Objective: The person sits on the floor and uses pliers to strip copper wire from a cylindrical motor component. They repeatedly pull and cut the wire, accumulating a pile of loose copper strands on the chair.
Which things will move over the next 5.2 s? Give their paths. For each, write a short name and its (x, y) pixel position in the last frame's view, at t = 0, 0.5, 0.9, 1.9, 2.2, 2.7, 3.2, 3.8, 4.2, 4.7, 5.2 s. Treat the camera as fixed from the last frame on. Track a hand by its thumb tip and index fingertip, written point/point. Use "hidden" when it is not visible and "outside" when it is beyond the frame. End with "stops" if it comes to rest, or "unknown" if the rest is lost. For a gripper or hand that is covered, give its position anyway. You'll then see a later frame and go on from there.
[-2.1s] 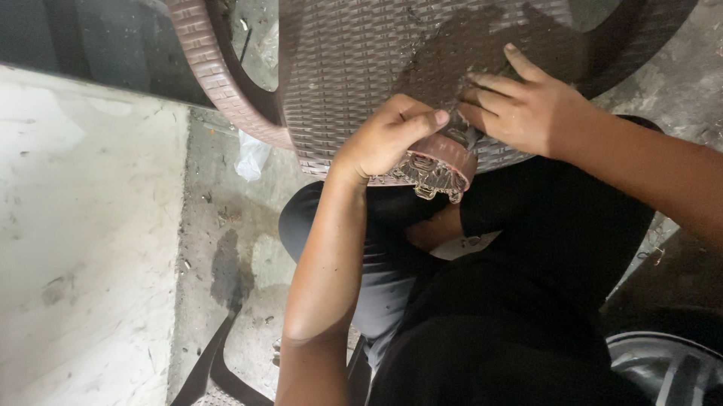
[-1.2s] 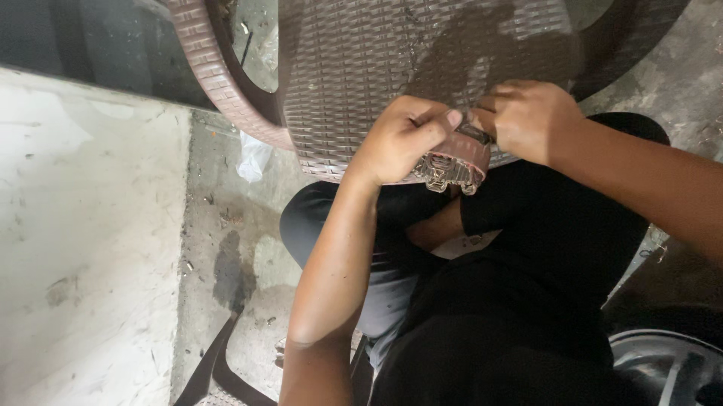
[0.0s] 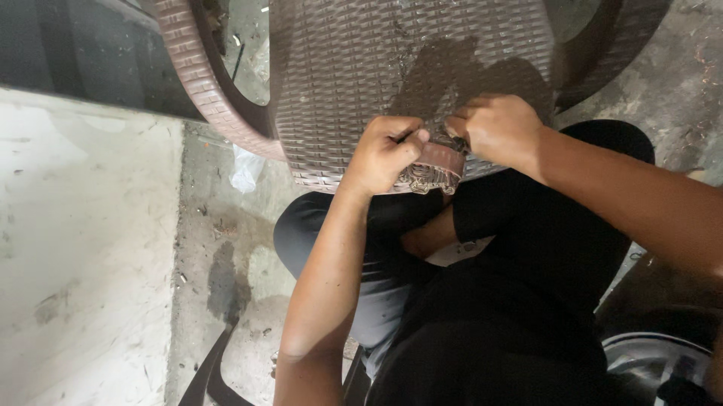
reddish-brown motor stator with copper windings: (434, 165) (432, 165) (432, 164) (420, 133) (418, 134) (403, 122) (421, 122) (424, 126) (391, 116) (399, 116) (412, 137)
pliers with yellow and gray handles: (458, 142) (456, 140) (456, 138) (460, 114) (460, 120) (501, 134) (470, 171) (452, 190) (466, 191) (488, 227) (486, 196)
left hand: (423, 137)/(408, 148) (421, 137)/(405, 150) (418, 137)/(410, 148) (389, 105)/(394, 134) (385, 96)/(400, 129) (347, 89)/(378, 107) (375, 95)/(386, 139) (369, 111)/(395, 142) (329, 97)/(368, 102) (359, 84)/(374, 128) (412, 101)/(409, 117)
right hand: (463, 133)/(462, 128) (465, 133)/(457, 127) (468, 133)/(459, 124) (458, 124)/(459, 104) (457, 135)/(466, 111) (495, 164)/(493, 148) (468, 190)/(480, 171) (445, 210)/(441, 212) (445, 194)/(469, 215) (468, 249)/(496, 259) (490, 216)/(471, 197)

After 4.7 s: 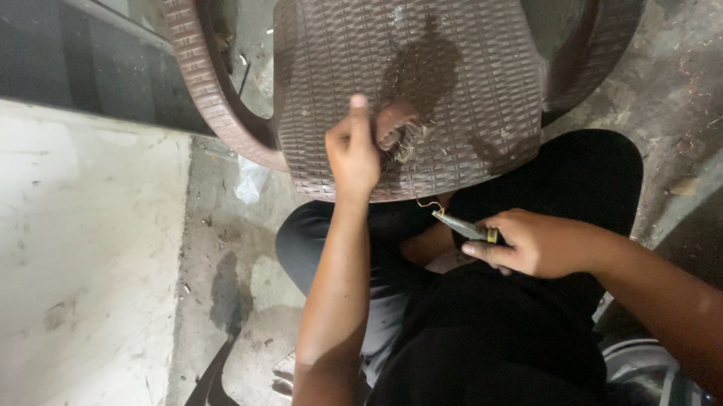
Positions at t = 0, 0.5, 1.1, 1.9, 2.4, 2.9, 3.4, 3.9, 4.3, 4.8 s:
reddish-brown motor stator with copper windings: (396, 129) (409, 149) (414, 149) (419, 156) (413, 153) (408, 148) stops
pliers with yellow and gray handles: (483, 233) (482, 205) (427, 193) (423, 202) (423, 193) (427, 194) (421, 196) (423, 189) (423, 188) (430, 200)
left hand: (358, 99)/(373, 140) (408, 115)/(406, 130) (416, 125)/(420, 133) (419, 134)/(403, 150) (401, 127)/(400, 152) (393, 113)/(403, 135) (393, 122)/(394, 151) (397, 124)/(400, 151) (394, 120)/(397, 148) (391, 111)/(399, 141)
right hand: (464, 255)/(492, 265) (487, 224)/(468, 206) (429, 188)/(413, 205) (421, 193)/(412, 205) (407, 212)/(412, 209) (411, 212)/(424, 210) (423, 204)/(407, 204) (413, 197)/(413, 200) (407, 207)/(414, 205) (422, 220)/(432, 206)

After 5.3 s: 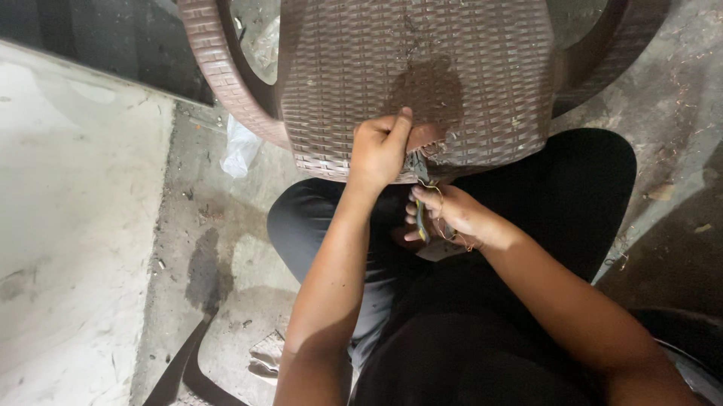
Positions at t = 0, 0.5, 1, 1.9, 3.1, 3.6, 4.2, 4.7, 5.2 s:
reddish-brown motor stator with copper windings: (421, 142) (423, 137) (421, 134) (414, 135) (403, 139) (407, 129) (403, 129) (409, 131) (413, 132)
left hand: (407, 110)/(404, 141) (403, 100)/(400, 132) (403, 103)/(400, 133) (386, 104)/(386, 138) (375, 110)/(373, 144) (380, 100)/(379, 133) (375, 94)/(381, 125) (382, 99)/(389, 131) (388, 101)/(389, 135)
right hand: (417, 189)/(411, 198) (413, 200)/(420, 195) (412, 194)/(408, 193) (404, 200)/(417, 199) (390, 193)/(401, 198) (396, 200)/(406, 200) (399, 203)/(407, 192) (401, 207)/(413, 209) (411, 192)/(396, 194)

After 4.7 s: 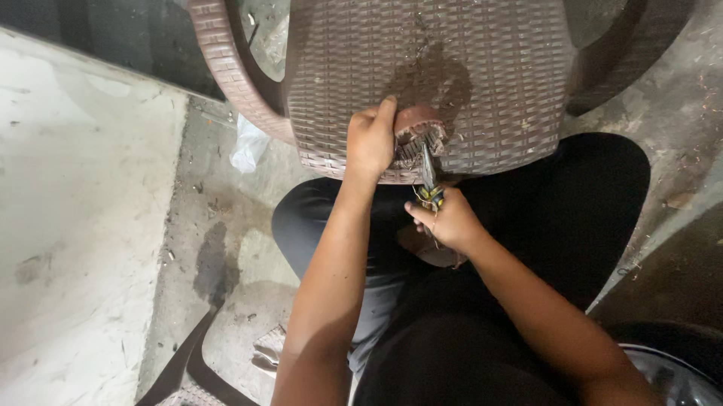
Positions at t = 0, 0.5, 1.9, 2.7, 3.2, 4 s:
reddish-brown motor stator with copper windings: (418, 131) (422, 132) (420, 133) (438, 137) (441, 137) (434, 124)
pliers with yellow and gray handles: (430, 193) (422, 191) (447, 190) (453, 193) (453, 191) (445, 183)
left hand: (391, 98)/(397, 130) (397, 100)/(397, 135) (387, 101)/(401, 129) (406, 104)/(409, 137) (414, 104)/(414, 136) (405, 94)/(407, 128)
right hand: (407, 207)/(419, 210) (418, 193)/(402, 194) (430, 199)/(442, 193) (436, 202)/(449, 196) (438, 201)/(447, 188) (444, 198)/(432, 193)

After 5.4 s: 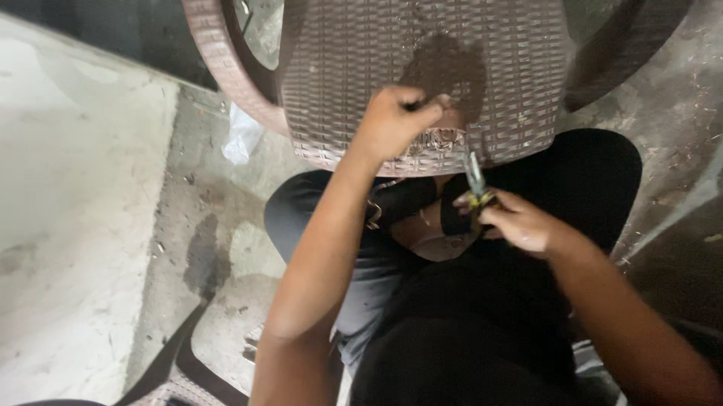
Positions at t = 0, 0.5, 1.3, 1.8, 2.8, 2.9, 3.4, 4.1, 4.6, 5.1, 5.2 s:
reddish-brown motor stator with copper windings: (441, 126) (450, 148) (447, 153) (422, 128) (429, 127) (432, 123) (432, 119) stops
pliers with yellow and gray handles: (479, 195) (539, 155) (507, 136) (487, 184) (425, 187) (423, 182) (422, 177) (426, 173) stops
left hand: (443, 103)/(426, 114) (483, 140)/(453, 131) (472, 147)/(457, 83) (407, 145)/(429, 87) (420, 93)/(397, 73) (424, 89)/(400, 83) (425, 100)/(409, 114) (402, 73)/(401, 121) stops
right hand: (480, 211)/(462, 203) (542, 180)/(547, 138) (510, 167)/(513, 144) (492, 206)/(492, 179) (426, 178)/(403, 194) (427, 175)/(399, 184) (423, 174)/(407, 181) (410, 183)/(419, 188) (409, 190)/(414, 193) stops

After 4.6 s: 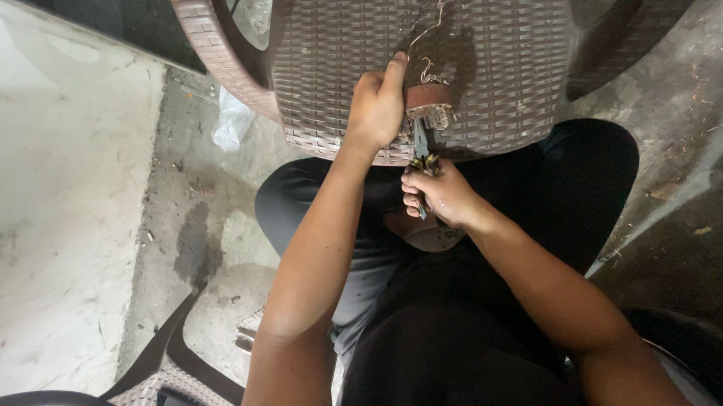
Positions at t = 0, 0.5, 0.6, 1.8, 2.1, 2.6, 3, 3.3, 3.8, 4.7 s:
left hand: (400, 54)/(397, 106) (401, 53)/(397, 104) (400, 53)/(396, 103) (392, 63)/(390, 111) (397, 73)/(396, 118) (392, 62)/(390, 111) (389, 60)/(391, 106) (384, 56)/(395, 96) (383, 53)/(390, 97) (376, 71)/(388, 110)
right hand: (403, 178)/(409, 181) (403, 180)/(410, 180) (403, 179)/(412, 180) (423, 169)/(407, 180) (434, 160)/(404, 174) (405, 171)/(409, 177) (397, 176)/(405, 181) (398, 180)/(421, 180) (396, 182)/(406, 178) (430, 169)/(401, 175)

